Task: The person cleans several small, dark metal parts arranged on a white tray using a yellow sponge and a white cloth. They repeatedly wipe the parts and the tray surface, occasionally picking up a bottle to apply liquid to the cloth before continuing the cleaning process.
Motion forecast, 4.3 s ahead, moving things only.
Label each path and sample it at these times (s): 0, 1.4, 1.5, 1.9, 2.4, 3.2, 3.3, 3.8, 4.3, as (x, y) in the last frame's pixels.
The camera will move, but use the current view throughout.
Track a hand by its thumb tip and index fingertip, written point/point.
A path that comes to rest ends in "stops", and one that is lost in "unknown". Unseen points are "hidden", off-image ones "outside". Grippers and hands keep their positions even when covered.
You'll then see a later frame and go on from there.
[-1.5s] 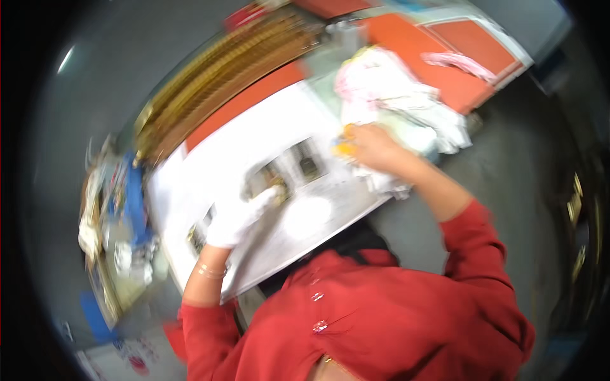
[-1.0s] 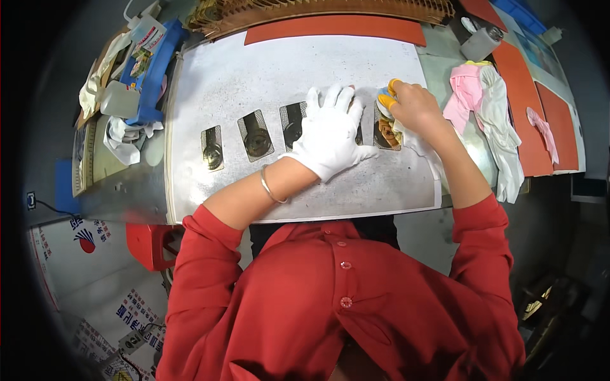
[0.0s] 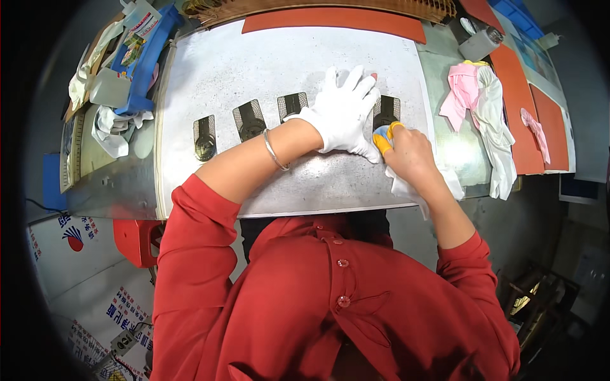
round pad with white wiping cloth: (398, 164) (365, 165) (365, 171) (334, 133) (325, 132) (292, 130) (287, 125) (283, 141) (286, 172)
left hand: (372, 152)/(376, 90) (335, 152)/(330, 89) (331, 157)/(328, 88) (284, 145)/(263, 91) (288, 138)/(273, 87) (246, 150)/(221, 98) (248, 149)/(222, 98) (252, 148)/(231, 103) (225, 159)/(209, 99)
right hand: (380, 139)/(395, 142) (344, 140)/(359, 138) (345, 150)/(360, 147) (311, 98)/(318, 92) (297, 105)/(308, 99) (260, 102)/(271, 96) (257, 97)/(265, 93) (254, 123)/(266, 116) (257, 151)/(271, 139)

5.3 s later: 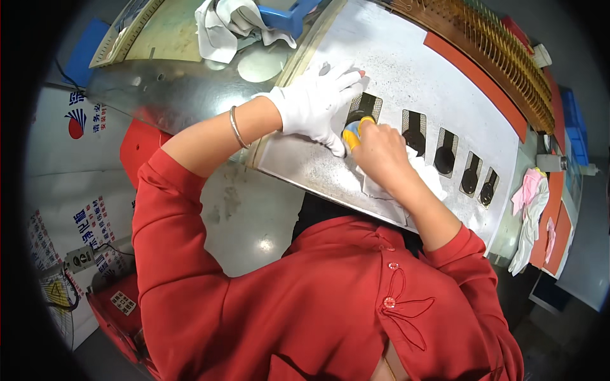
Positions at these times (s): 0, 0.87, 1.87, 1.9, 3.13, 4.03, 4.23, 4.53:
round pad with white wiping cloth: (367, 164) (481, 246) stops
dark metal plate: (414, 133) (414, 133) (414, 133) (414, 133) (451, 12) hidden hidden hidden
dark metal plate: (445, 152) (445, 152) (445, 152) (445, 152) (445, 152) (450, 156) (451, 147) (442, 3)
left hand: (338, 140)/(364, 83) (352, 144)/(368, 95) (465, 35)/(468, 19) (463, 40)/(467, 18) (439, 24)/outside (434, 174)/(447, 130) (439, 152)/(447, 108) (433, 20)/outside
right hand: (352, 135)/(366, 137) (505, 224)/(500, 225) (502, 234)/(499, 230) (503, 234)/(500, 230) stops

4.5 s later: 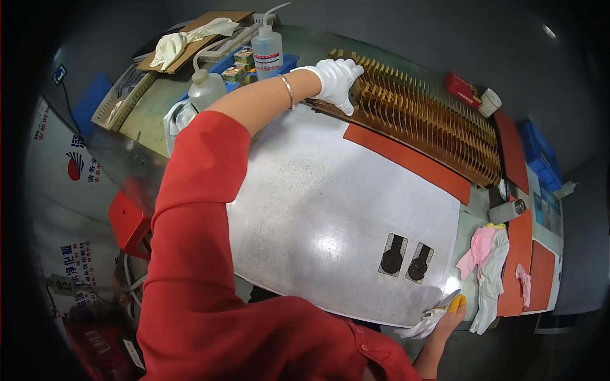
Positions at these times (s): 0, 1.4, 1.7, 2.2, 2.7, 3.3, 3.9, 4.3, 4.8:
dark metal plate: (393, 254) (393, 247) (342, 98) hidden hidden hidden hidden hidden hidden
dark metal plate: (419, 263) (419, 263) (419, 263) (419, 263) (421, 263) (399, 218) (357, 93) hidden hidden
left hand: (348, 112)/(358, 69) (381, 261)/(393, 216) (334, 117)/(346, 76) (349, 108)/(373, 73) (406, 277)/(430, 242) (391, 233)/(398, 191) (346, 110)/(367, 76) (322, 61)/(315, 46) (339, 102)/(334, 62)

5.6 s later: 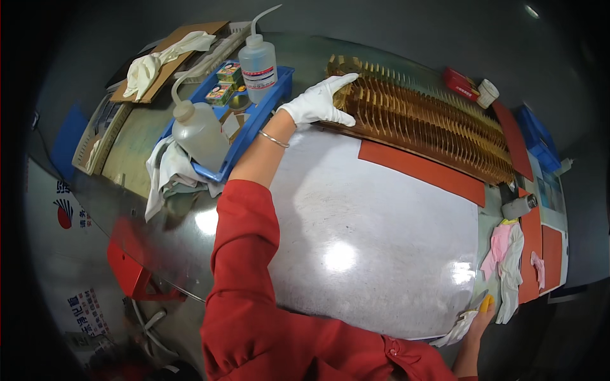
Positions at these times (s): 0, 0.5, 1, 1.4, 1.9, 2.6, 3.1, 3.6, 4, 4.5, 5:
dark metal plate: (343, 98) (344, 91) (452, 283) (449, 276) stops
dark metal plate: hidden hidden hidden hidden (367, 270) (353, 266) stops
dark metal plate: hidden hidden hidden hidden hidden (351, 67) (356, 88) (351, 157) (346, 209) (340, 261) (312, 266)
left hand: (352, 123)/(356, 76) (366, 121)/(349, 64) (441, 291)/(457, 262) (421, 291)/(447, 249) (367, 296)/(391, 237) (344, 90)/(348, 54) (348, 114)/(350, 60) (292, 271)/(295, 251) (306, 279)/(320, 241) (318, 285)/(339, 232) (298, 290)/(313, 239)
right hand: (485, 298)/(481, 296) (480, 295)/(476, 295) (480, 290)/(475, 290) (481, 292)/(477, 291) (480, 294)/(477, 289) (483, 302)/(480, 300) (482, 299)/(479, 295) (480, 288)/(475, 286) (475, 291)/(471, 291) (478, 294)/(474, 293) (484, 287)/(481, 286)

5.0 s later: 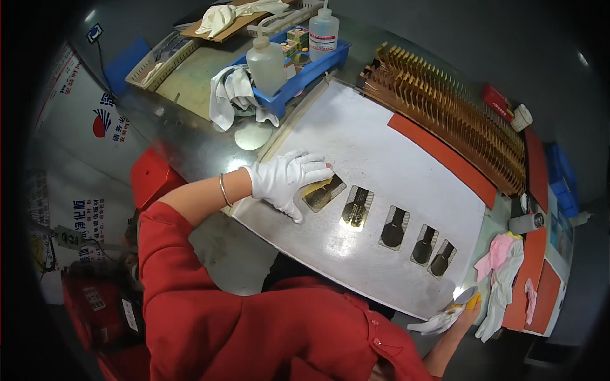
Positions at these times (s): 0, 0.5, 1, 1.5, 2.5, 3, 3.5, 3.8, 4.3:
round pad with white wiping cloth: (443, 317) (427, 258) (409, 309) (424, 318) (418, 314) (419, 314) (422, 313) (423, 315) (436, 329)
dark metal plate: (357, 207) (325, 194) (359, 206) stops
left hand: (302, 213)/(332, 169) (315, 205)/(341, 171) (330, 193)/(345, 169) (330, 180)/(350, 171) (414, 214)/(400, 202) (443, 233)/(429, 210) (472, 250)/(454, 232) (477, 256)/(463, 235) (464, 262)/(472, 222)
right hand: (473, 293)/(470, 291) (448, 218)/(435, 216) (434, 283)/(430, 278) (449, 298)/(446, 290) (446, 293)/(442, 288) (445, 295)/(439, 290) (443, 297)/(436, 291) (444, 299)/(436, 295) (461, 313)/(452, 308)

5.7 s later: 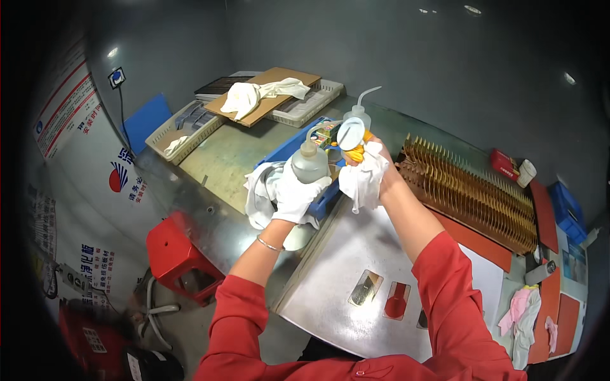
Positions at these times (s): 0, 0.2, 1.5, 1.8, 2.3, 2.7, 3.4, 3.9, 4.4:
round pad with white wiping cloth: (360, 170) (356, 163) (519, 332) (512, 330) (507, 351) (479, 344) (468, 332) (466, 342) (459, 359)
translucent squeeze bottle: (310, 167) (310, 167) (323, 175) stops
left hand: (327, 180)/(297, 156) (328, 181)/(306, 160) (523, 304)/(535, 299) (524, 311)/(529, 315) (533, 308)/(542, 294) (462, 337)/(476, 301) (461, 332)/(472, 300) (460, 336)/(473, 300) (451, 345)/(475, 298)
right hand: (362, 130)/(354, 133) (353, 124)/(345, 127) (524, 321)/(526, 320) (518, 321)/(519, 322) (514, 337)/(517, 335) (482, 323)/(485, 320) (472, 313)/(474, 312) (466, 324)/(472, 325) (462, 342)/(465, 342)

